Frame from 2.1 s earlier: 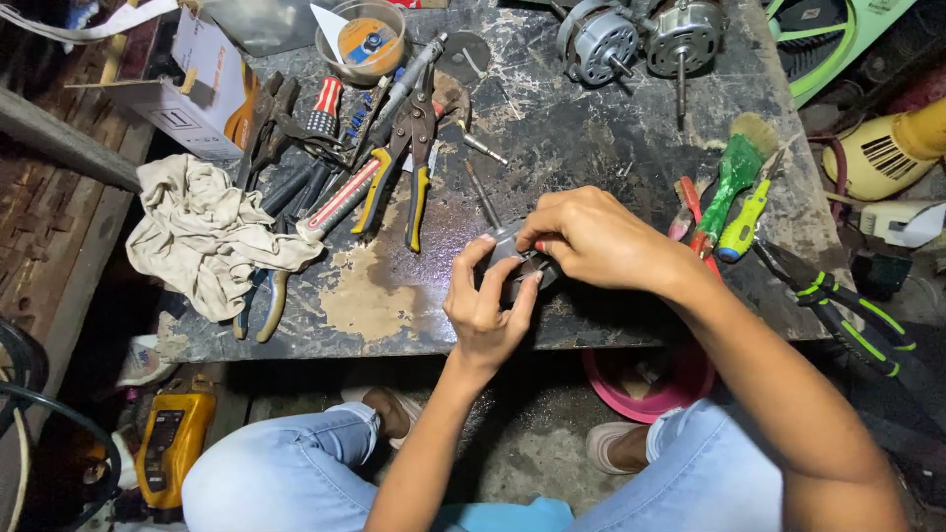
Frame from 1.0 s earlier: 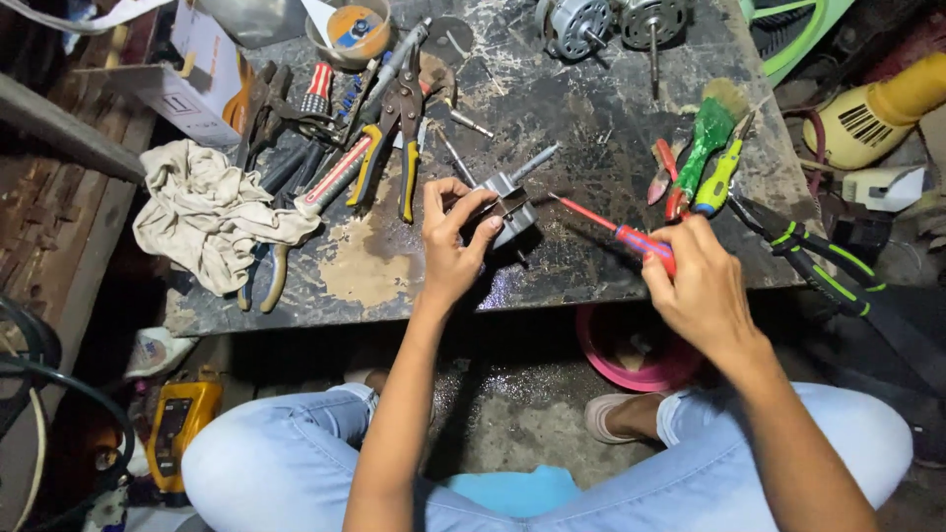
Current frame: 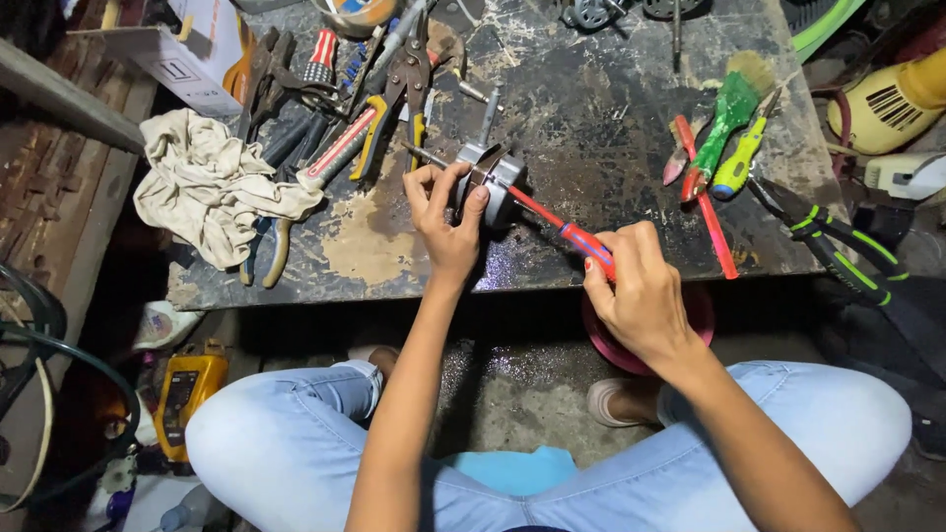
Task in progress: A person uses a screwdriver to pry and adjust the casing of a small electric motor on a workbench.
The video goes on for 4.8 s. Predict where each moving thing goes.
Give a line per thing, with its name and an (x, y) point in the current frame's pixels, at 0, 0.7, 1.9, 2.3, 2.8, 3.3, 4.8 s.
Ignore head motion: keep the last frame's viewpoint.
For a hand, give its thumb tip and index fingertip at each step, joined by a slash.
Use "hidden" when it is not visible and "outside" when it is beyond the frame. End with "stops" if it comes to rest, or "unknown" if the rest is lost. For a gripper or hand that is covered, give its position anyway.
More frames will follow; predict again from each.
right hand: (589, 258)/(595, 239) (588, 248)/(594, 226) (578, 252)/(596, 219) (592, 223)/(592, 203) (576, 241)/(599, 220) (574, 235)/(586, 215) (559, 234)/(567, 217)

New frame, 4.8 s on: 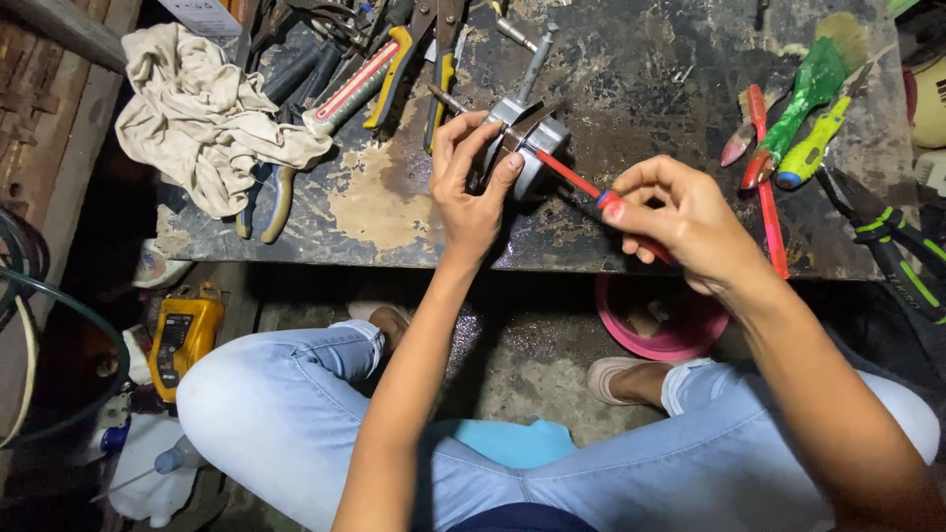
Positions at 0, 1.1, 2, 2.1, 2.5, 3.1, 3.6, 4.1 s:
left hand: (519, 156)/(499, 124) (516, 157)/(500, 125) (516, 156)/(500, 122) (514, 154)/(498, 120) (519, 153)/(503, 121) (530, 143)/(501, 128) (529, 138)/(504, 127) (514, 141)/(492, 129)
right hand: (605, 212)/(614, 192) (609, 226)/(637, 187) (615, 199)/(611, 196) (601, 226)/(608, 193) (613, 208)/(601, 185) (602, 215)/(603, 189) (644, 227)/(639, 223) (616, 245)/(642, 209)

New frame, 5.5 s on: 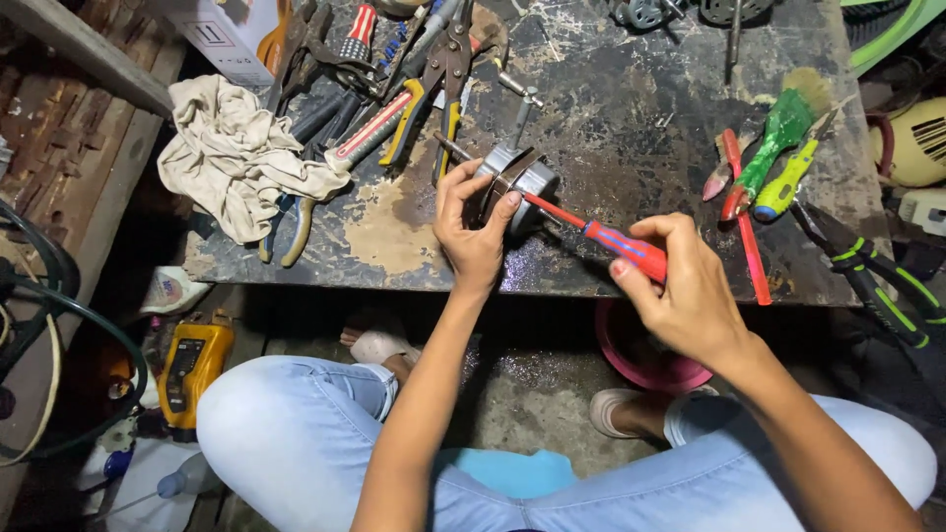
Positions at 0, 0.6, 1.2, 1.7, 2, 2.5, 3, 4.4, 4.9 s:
small silver electric motor: (514, 185) (518, 184) (518, 184) (518, 184) (516, 184) (518, 183) (516, 182) (523, 177) (534, 174)
red and blue screwdriver: (591, 229) (599, 228) (599, 226) (598, 224) (593, 232) (596, 232) (595, 229) (602, 221) (623, 222)
left hand: (518, 192)/(491, 179) (513, 198)/(494, 179) (512, 197)/(496, 177) (512, 196)/(496, 179) (510, 196)/(495, 179) (512, 196)/(496, 179) (512, 194)/(497, 175) (520, 187)/(508, 173) (539, 184)/(527, 166)
right hand: (619, 266)/(641, 229) (628, 257)/(642, 231) (634, 242)/(628, 229) (626, 244)/(628, 225) (610, 275)/(636, 235) (624, 251)/(638, 218) (610, 252)/(611, 225) (605, 240)/(621, 220) (627, 236)/(634, 227)

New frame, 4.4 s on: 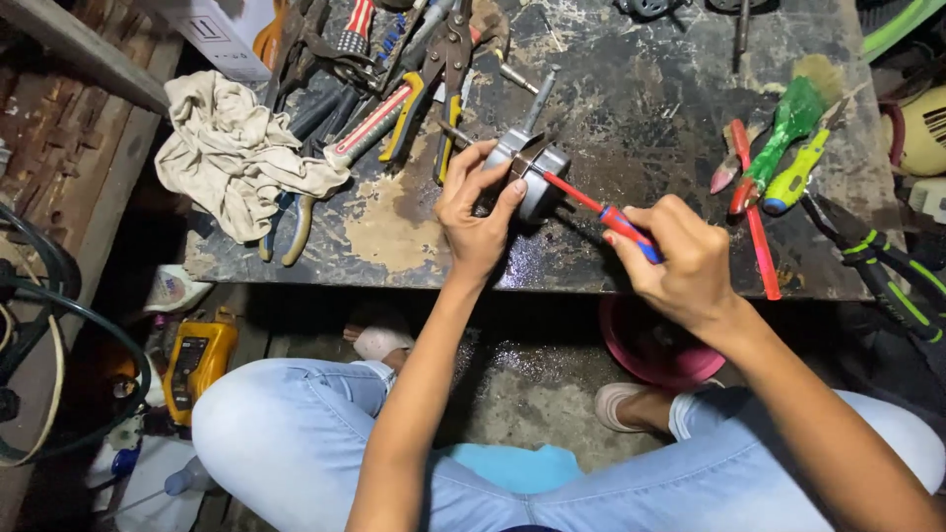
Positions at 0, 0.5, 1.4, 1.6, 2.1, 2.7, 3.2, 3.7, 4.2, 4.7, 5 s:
small silver electric motor: (525, 170) (536, 167) (516, 168) (523, 154) (534, 166) (547, 153) (547, 153) (547, 153) (547, 153) (547, 153) (559, 161)
red and blue screwdriver: (606, 214) (627, 215) (689, 192) (764, 156) (810, 153) (793, 135) (779, 134) (767, 136) (730, 193) (709, 220) (730, 217)
small silver screw: (674, 108) (674, 108) (674, 108) (674, 108) (674, 108) hidden hidden hidden hidden (644, 223) (663, 209)
left hand: (521, 181)/(509, 166) (540, 177)/(529, 160) (539, 174)/(498, 145) (546, 187)/(491, 112) (551, 192)/(520, 119) (667, 99)/(664, 77) (676, 115)/(672, 97) (699, 82)/(671, 70) (659, 186)/(663, 184) (644, 221)/(649, 215) (590, 185)/(545, 102)
right hand: (609, 234)/(625, 213) (631, 229)/(638, 220) (702, 198)/(689, 210) (774, 157)/(753, 165) (831, 150)/(801, 158) (810, 147)/(783, 147) (796, 144)/(771, 145) (769, 145)/(754, 146) (680, 204)/(684, 203) (656, 231)/(670, 220) (674, 222)/(681, 218)

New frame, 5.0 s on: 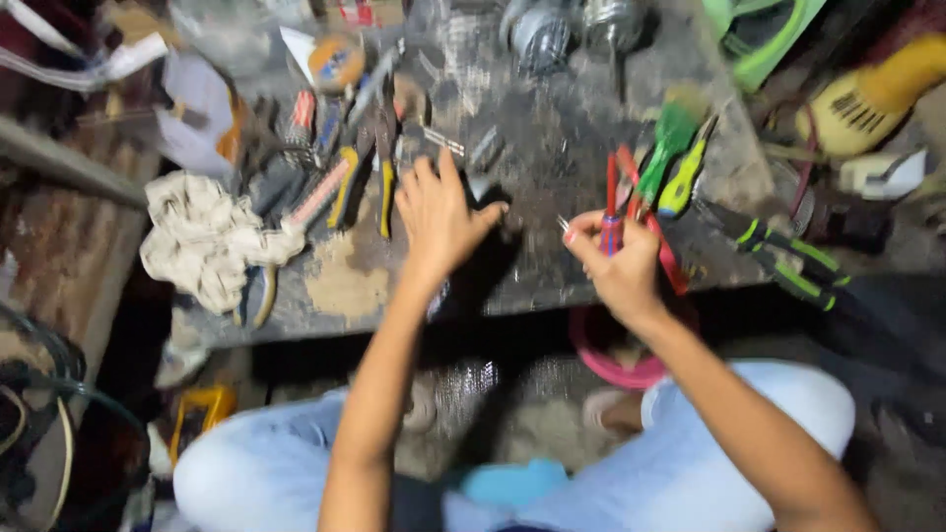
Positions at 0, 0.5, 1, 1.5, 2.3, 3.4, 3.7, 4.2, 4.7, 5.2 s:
small silver electric motor: (476, 195) (453, 212) (454, 189) (454, 201) (452, 214) (466, 162) (463, 170) (457, 184) (472, 213) (471, 222)
red and blue screwdriver: (612, 222) (627, 213) (629, 211) (629, 212) (617, 218) (640, 202) (635, 204) (620, 206) (527, 186) (513, 179)
small silver screw: (563, 223) (572, 215) (575, 215) (578, 215) (572, 219) (585, 203) (582, 206) (568, 209) (497, 199) (495, 198)
left hand: (497, 212)/(444, 151) (451, 215)/(419, 175) (418, 180)/(442, 192) (450, 235)/(424, 183) (458, 254)/(413, 205) (451, 158)/(418, 125) (445, 166)/(428, 148) (459, 201)/(399, 145) (479, 236)/(443, 184) (477, 247)/(446, 186)
right hand: (569, 233)/(574, 229) (577, 224)/(585, 218) (584, 225)/(590, 219) (586, 228)/(592, 222) (579, 228)/(586, 222) (595, 216)/(601, 211) (588, 219)/(596, 214) (575, 221)/(584, 215) (509, 206)/(511, 201) (503, 199)/(515, 201)

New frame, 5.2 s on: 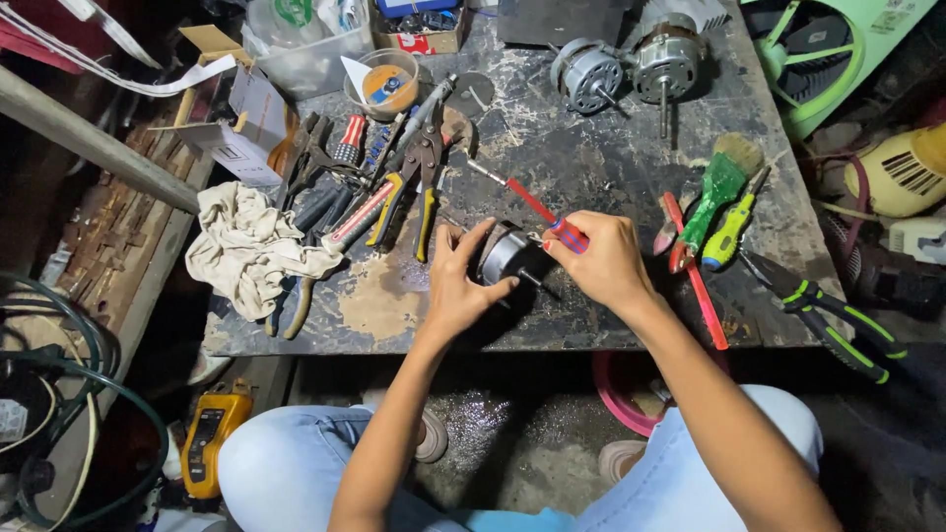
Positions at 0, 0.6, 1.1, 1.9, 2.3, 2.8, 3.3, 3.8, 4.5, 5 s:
red and blue screwdriver: (557, 223) (537, 241) (531, 248) (533, 234) (529, 237) (583, 272) (575, 274) (572, 275) (579, 264) (583, 275)
left hand: (514, 285)/(489, 223) (524, 294)/(503, 232) (523, 293)/(501, 231) (524, 298)/(503, 234) (522, 293)/(498, 229) (510, 278)/(485, 223) (510, 276)/(485, 222) (516, 283)/(493, 224) (588, 192)/(583, 161) (581, 182)/(582, 176)
right hand: (546, 242)/(558, 245) (536, 251)/(543, 255) (534, 245)/(534, 254) (530, 250)/(530, 236) (528, 244)/(520, 233) (591, 292)/(580, 260) (582, 287)/(569, 262) (582, 281)/(571, 263) (588, 272)/(578, 253) (590, 289)/(583, 260)

